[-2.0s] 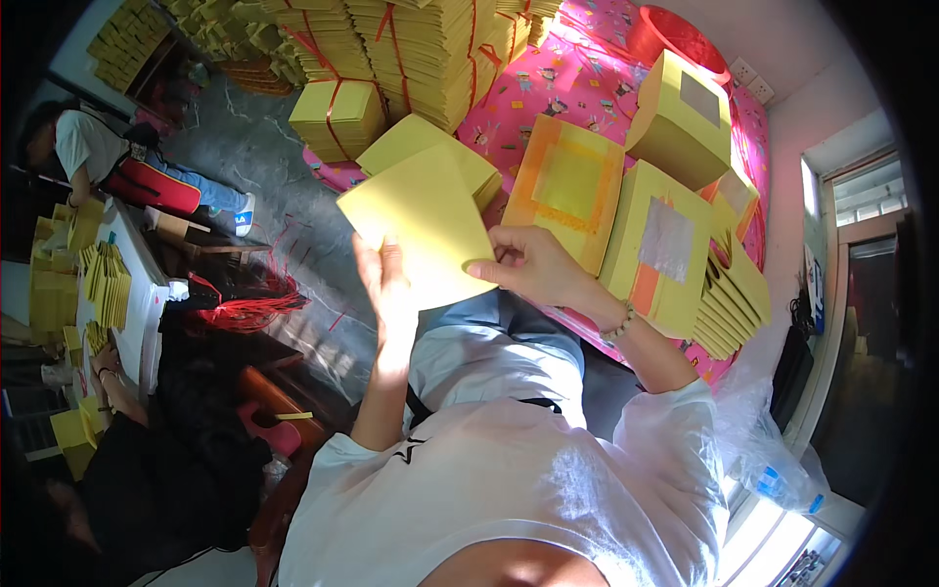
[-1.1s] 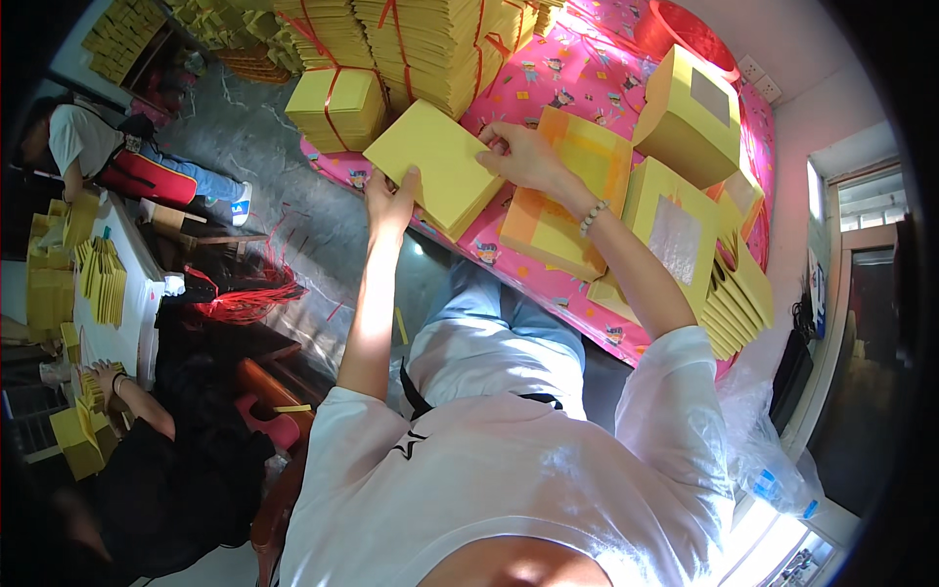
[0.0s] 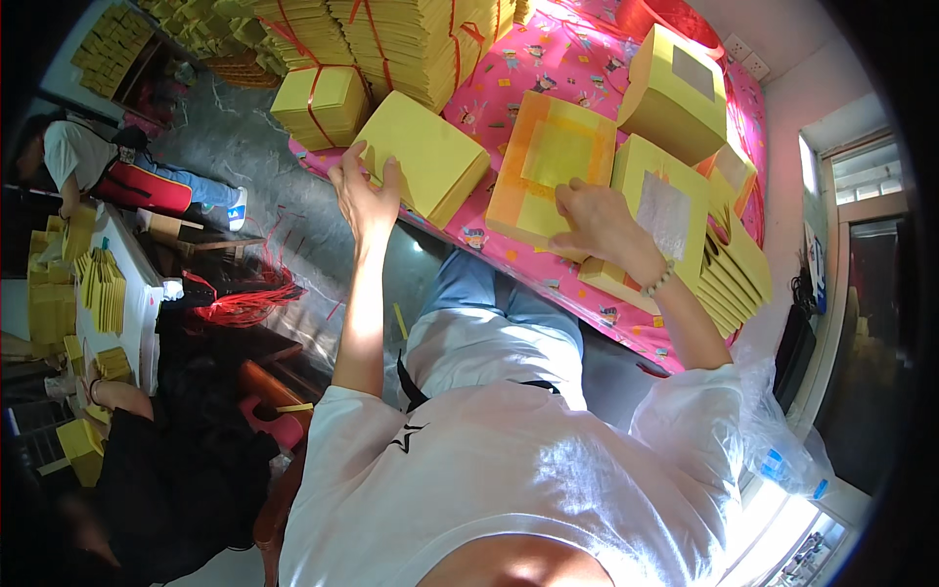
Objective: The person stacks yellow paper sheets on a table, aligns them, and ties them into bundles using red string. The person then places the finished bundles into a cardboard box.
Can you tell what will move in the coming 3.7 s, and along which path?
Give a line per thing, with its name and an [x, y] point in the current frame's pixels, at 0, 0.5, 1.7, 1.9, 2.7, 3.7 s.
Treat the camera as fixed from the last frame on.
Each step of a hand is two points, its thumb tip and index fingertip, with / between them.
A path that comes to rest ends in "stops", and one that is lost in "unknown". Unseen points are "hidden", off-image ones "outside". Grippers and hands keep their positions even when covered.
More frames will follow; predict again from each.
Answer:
yellow paper with gold foil: [556, 161] [563, 163] [567, 163] [572, 161] [573, 163] [587, 135]
left hand: [393, 163]/[361, 145] [451, 193]/[451, 165] [500, 230]/[498, 192] [522, 233]/[524, 193] [514, 217]/[522, 199] [526, 182]/[541, 158]
right hand: [559, 236]/[572, 209] [573, 234]/[579, 227] [572, 221]/[575, 219] [573, 221]/[577, 217] [569, 221]/[576, 219] [601, 170]/[630, 135]

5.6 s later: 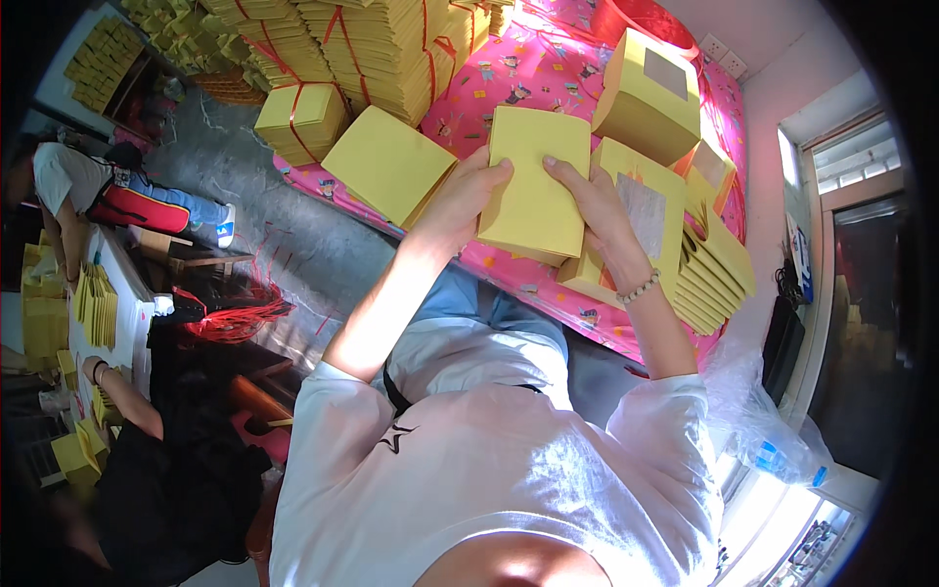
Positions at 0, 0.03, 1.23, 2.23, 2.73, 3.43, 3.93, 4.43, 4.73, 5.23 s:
yellow paper with gold foil: [536, 181] [536, 180] [549, 203] [527, 218] [498, 212] [379, 151] [364, 150] [388, 163] [395, 164] [397, 164]
left hand: [514, 157]/[526, 148] [514, 157]/[526, 148] [512, 194]/[512, 165] [485, 200]/[492, 196] [458, 198]/[463, 176] [336, 150]/[344, 131] [331, 154]/[332, 139] [367, 168]/[369, 160] [373, 168]/[373, 164] [370, 172]/[348, 160]
right hand: [549, 160]/[541, 158] [549, 160]/[541, 158] [561, 203]/[570, 174] [573, 184]/[574, 197] [534, 197]/[523, 193] [418, 164]/[428, 167] [402, 141]/[417, 147] [419, 146]/[432, 145] [425, 146]/[433, 143] [428, 153]/[427, 134]

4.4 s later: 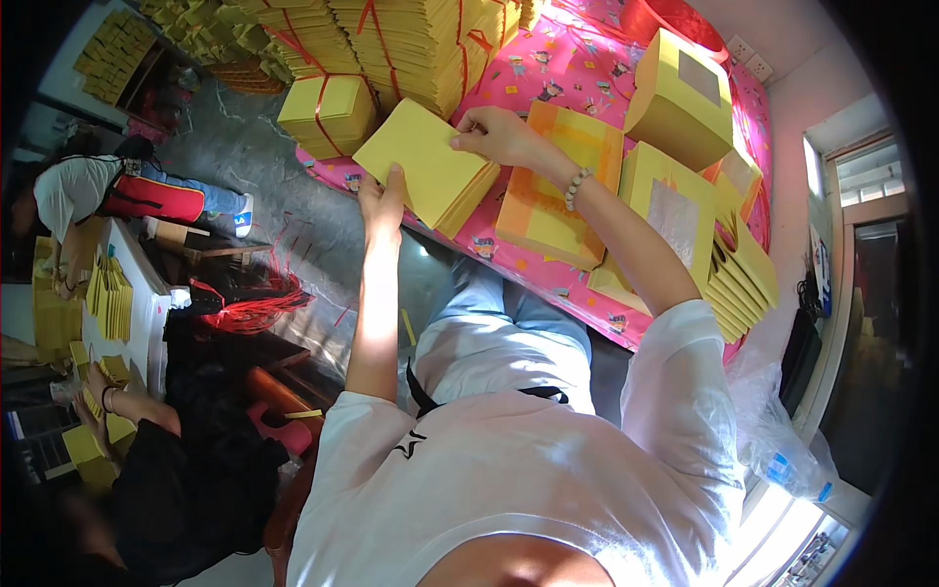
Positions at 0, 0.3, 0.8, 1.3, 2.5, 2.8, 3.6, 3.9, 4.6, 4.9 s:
yellow paper with gold foil: [418, 158] [425, 159] [427, 160] [439, 164] [443, 169] [441, 173] [436, 170] [434, 170] [400, 206] [407, 201]
small stack of folded yellow papers: [464, 203] [464, 203] [464, 203] [464, 203] [474, 195] [470, 197] [471, 199] [471, 199] [437, 233] [453, 232]
left hand: [396, 163]/[398, 155] [403, 163]/[402, 159] [400, 167]/[377, 154] [438, 149]/[434, 118] [437, 148]/[433, 117] [434, 148]/[430, 120] [416, 149]/[419, 135] [417, 148]/[419, 136] [384, 214]/[395, 204] [380, 211]/[399, 194]
right hand: [452, 142]/[464, 142] [458, 142]/[464, 139] [460, 149]/[459, 129] [458, 151]/[454, 130] [448, 154]/[454, 138] [445, 149]/[457, 145] [441, 152]/[450, 150] [438, 151]/[456, 160] [410, 201]/[428, 177] [406, 182]/[429, 157]

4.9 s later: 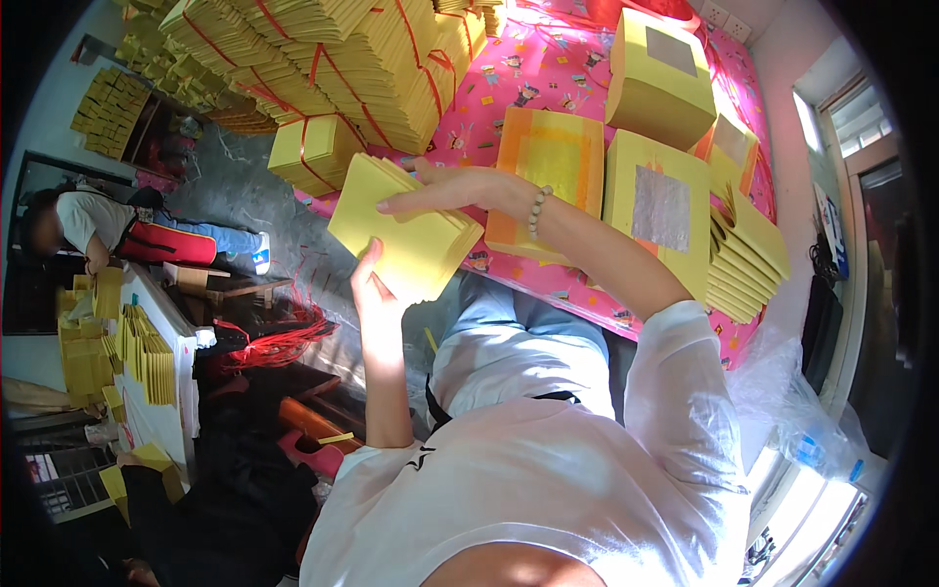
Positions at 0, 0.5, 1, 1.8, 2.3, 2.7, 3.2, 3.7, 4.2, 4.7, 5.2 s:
yellow paper with gold foil: [396, 227] [449, 178] [721, 132] [776, 237] [747, 245] [747, 239] [748, 235] [769, 228] [802, 182] [706, 155] [702, 147]
small stack of folded yellow papers: [437, 252] [491, 223] [718, 157] [754, 267] [729, 279] [729, 274] [731, 272] [751, 260] [771, 197] [695, 220] [692, 223]
thick stack of folded yellow papers: [744, 258] [744, 258] [744, 258] [744, 258] [744, 258] [744, 258] [744, 258] [743, 290] [753, 227] [674, 231] [683, 251]
left hand: [372, 240]/[390, 221] [419, 168]/[442, 148] [683, 134]/[663, 109] [716, 317]/[734, 279] [706, 321]/[724, 291] [709, 346]/[730, 299] [708, 313]/[701, 298] [733, 290]/[725, 285] [716, 202]/[711, 201] [617, 160]/[599, 166] [683, 163]/[632, 103]
right hand: [386, 211]/[413, 181] [442, 159]/[475, 102] [754, 132]/[718, 99] [788, 222]/[771, 201] [754, 236]/[739, 216] [750, 230]/[738, 211] [750, 226]/[738, 210] [767, 219]/[753, 208] [810, 167]/[788, 163] [719, 145]/[702, 156] [756, 136]/[712, 128]

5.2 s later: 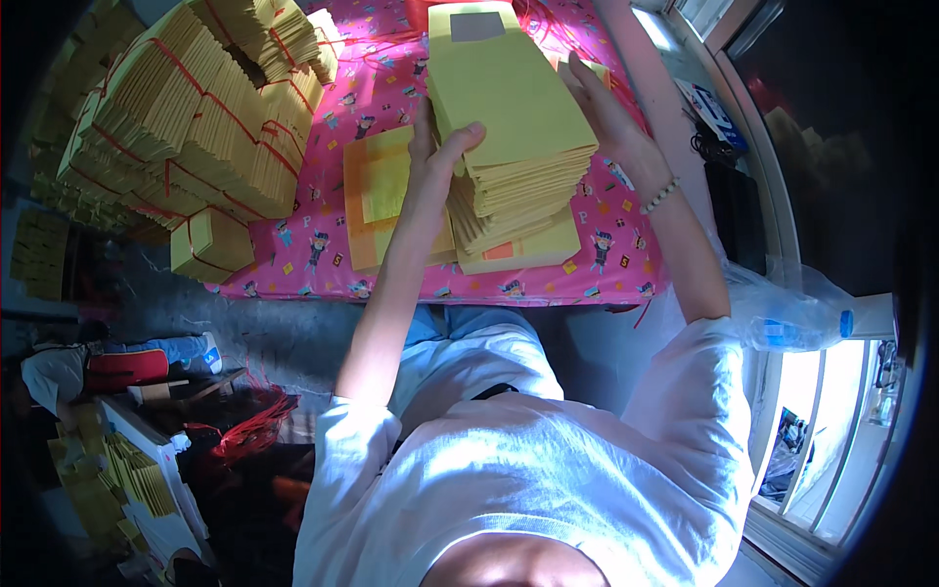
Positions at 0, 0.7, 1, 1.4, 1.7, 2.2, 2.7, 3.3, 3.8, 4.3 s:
thick stack of folded yellow papers: [511, 203] [495, 207] [495, 207] [492, 208] [497, 211] [499, 210] [504, 200] [513, 202] [508, 207] [517, 201]
left hand: [477, 124]/[433, 93] [426, 146]/[424, 128] [414, 153]/[436, 127] [401, 160]/[423, 138] [408, 160]/[418, 143] [408, 163]/[422, 137] [381, 139]/[392, 115] [433, 138]/[417, 103] [423, 140]/[419, 118] [403, 68]/[440, 83]
right hand: [558, 61]/[522, 78] [572, 117]/[542, 126] [568, 117]/[537, 129] [565, 115]/[537, 127] [564, 124]/[536, 133] [564, 125]/[536, 131] [579, 97]/[536, 99] [568, 108]/[535, 114] [568, 104]/[535, 109] [623, 144]/[603, 120]

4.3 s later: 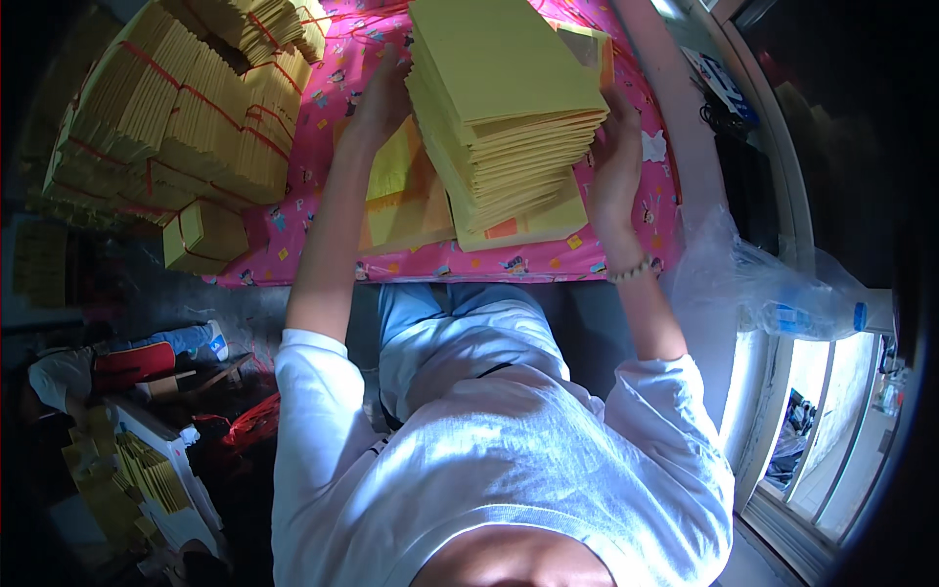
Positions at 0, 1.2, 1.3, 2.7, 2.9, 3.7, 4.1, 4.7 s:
yellow paper with gold foil: [502, 56] [522, 56] [526, 58] [519, 60] [518, 54] [510, 44] [503, 76] [494, 85]
small stack of folded yellow papers: [528, 136] [543, 139] [545, 141] [549, 144] [549, 141] [541, 136] [540, 157] [528, 164]
left hand: [388, 40]/[430, 53] [413, 49]/[450, 59] [414, 47]/[452, 57] [441, 182]/[426, 162] [445, 182]/[429, 160] [404, 102]/[386, 82] unknown
right hand: [630, 112]/[607, 87] [587, 167]/[604, 114] [594, 165]/[603, 114] [595, 127]/[561, 114] [595, 131]/[563, 118] [564, 21]/[527, 17] [535, 43]/[512, 31] [527, 45]/[503, 33]

